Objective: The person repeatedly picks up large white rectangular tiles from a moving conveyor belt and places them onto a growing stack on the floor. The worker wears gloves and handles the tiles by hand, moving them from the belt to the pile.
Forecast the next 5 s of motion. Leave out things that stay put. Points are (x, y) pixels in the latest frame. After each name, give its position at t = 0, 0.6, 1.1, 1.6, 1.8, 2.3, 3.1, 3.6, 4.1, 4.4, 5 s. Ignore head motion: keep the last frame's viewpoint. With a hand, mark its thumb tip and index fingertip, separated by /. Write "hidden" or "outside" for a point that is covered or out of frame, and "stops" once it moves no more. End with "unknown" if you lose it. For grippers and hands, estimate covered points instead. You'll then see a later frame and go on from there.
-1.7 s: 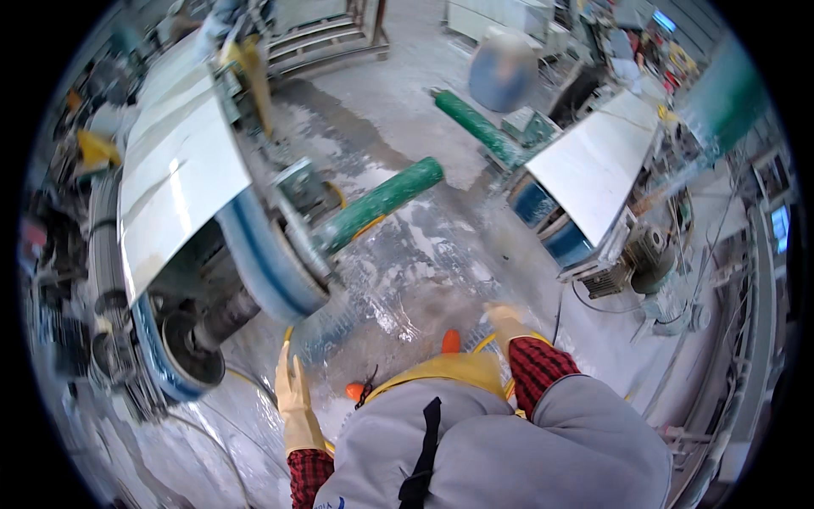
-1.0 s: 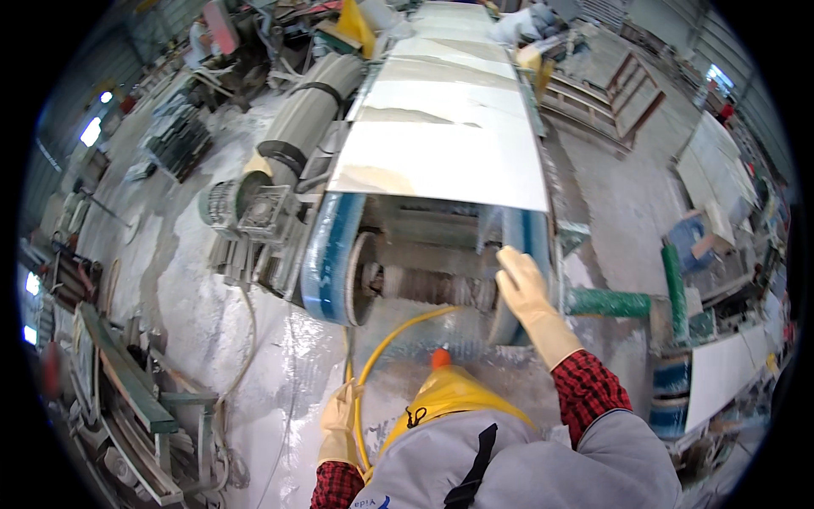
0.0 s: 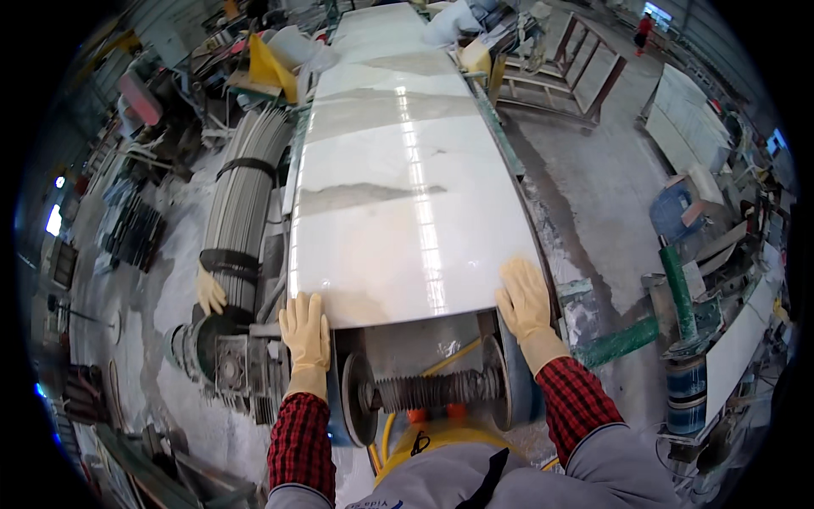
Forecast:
left hand: (324, 318)/(317, 295) (333, 319)/(327, 299) (328, 319)/(323, 301) (328, 322)/(323, 303) (329, 323)/(323, 304) (327, 325)/(321, 306) (325, 330)/(319, 311) (326, 332)/(321, 315) stops
right hand: (500, 291)/(505, 268) (504, 296)/(511, 272) (497, 300)/(505, 278) (497, 302)/(505, 278) (498, 302)/(506, 280) (499, 299)/(504, 282) (500, 301)/(506, 280) (502, 302)/(509, 282) (506, 304)/(510, 284) stops

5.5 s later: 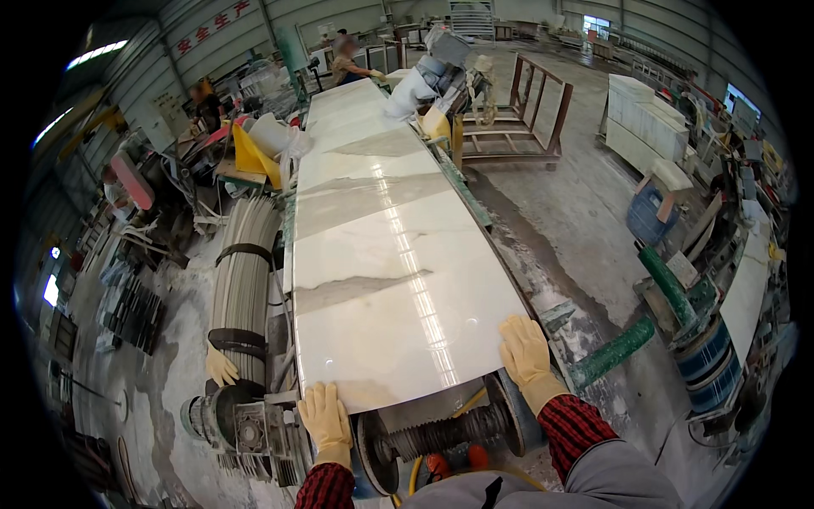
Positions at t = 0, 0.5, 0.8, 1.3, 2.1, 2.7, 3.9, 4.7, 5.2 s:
left hand: (339, 403)/(331, 386) (340, 404)/(332, 387) (341, 405)/(331, 388) (341, 407)/(333, 390) (342, 410)/(332, 393) (341, 412)/(333, 396) (334, 410)/(326, 392) (331, 416)/(322, 398) (332, 419)/(327, 405)
right hand: (505, 343)/(504, 329) (505, 345)/(505, 331) (506, 347)/(505, 331) (507, 348)/(506, 334) (508, 351)/(508, 337) (509, 354)/(509, 338) (504, 358)/(505, 345) stops

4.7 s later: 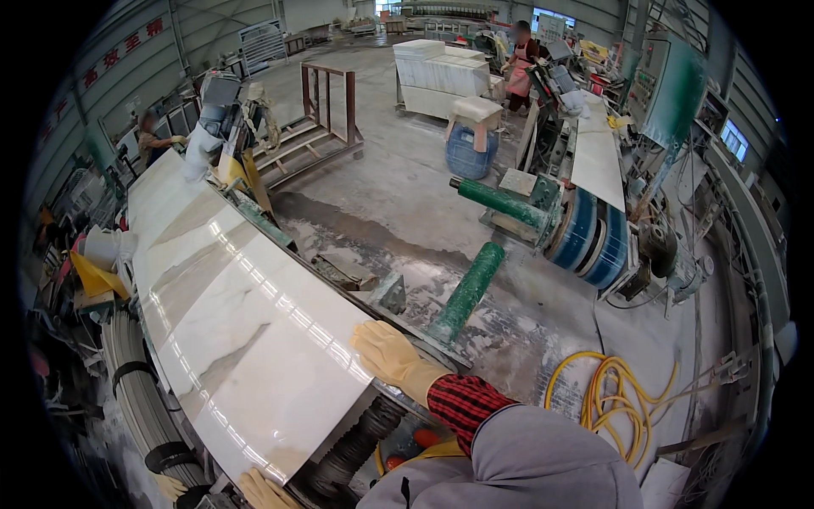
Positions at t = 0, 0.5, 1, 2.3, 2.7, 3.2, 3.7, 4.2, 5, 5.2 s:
white polished rectangular tile: (280, 391) (280, 391) (280, 391) (303, 388) (316, 406) (354, 435) (370, 419) (521, 265) (579, 263) (579, 257)
left hand: (268, 480)/(252, 468) (270, 482)/(259, 471) (273, 483)/(256, 470) (285, 490)/(271, 477) (320, 508)/(302, 497) (294, 429)/(276, 417) (281, 449)/(264, 458) (435, 308)/(432, 330) (541, 253)/(527, 269) (541, 245)/(530, 264)
right hand: (363, 358)/(354, 344) (368, 353)/(363, 344) (371, 355)/(364, 345) (319, 412)/(320, 414) (349, 429)/(352, 429) (401, 465)/(396, 470) (410, 464)/(404, 466) (560, 305)/(551, 299) (602, 285)/(601, 271) (602, 274)/(604, 267)

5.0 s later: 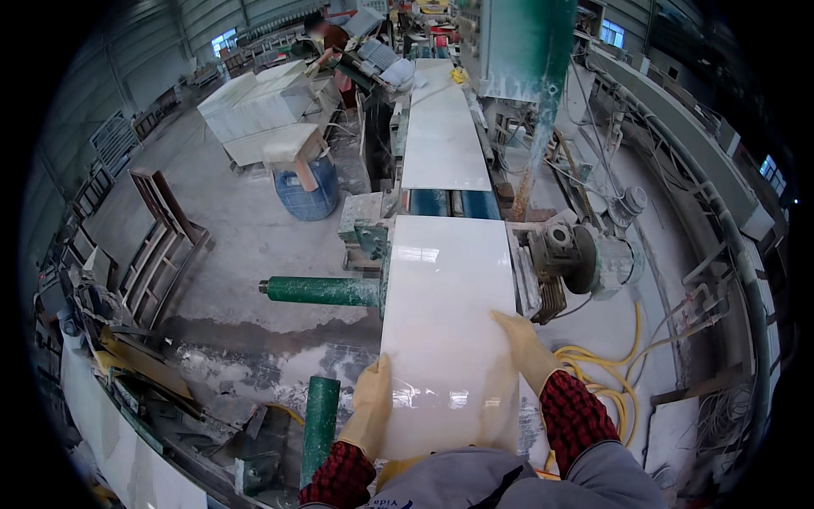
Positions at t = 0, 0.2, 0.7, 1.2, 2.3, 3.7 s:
white polished rectangular tile: (448, 331) (448, 319) (451, 283) (451, 276) (453, 261) (453, 261)
left hand: (385, 354)/(384, 364) (386, 336)/(388, 352) (393, 306)/(395, 323) (392, 297)/(391, 316) (448, 267)/(466, 268) (404, 378)/(405, 359)
right hand: (496, 331)/(490, 312) (493, 316)/(493, 301) (493, 333)/(492, 335) (495, 318)/(492, 323) (501, 242)/(489, 252) (442, 197)/(429, 203)

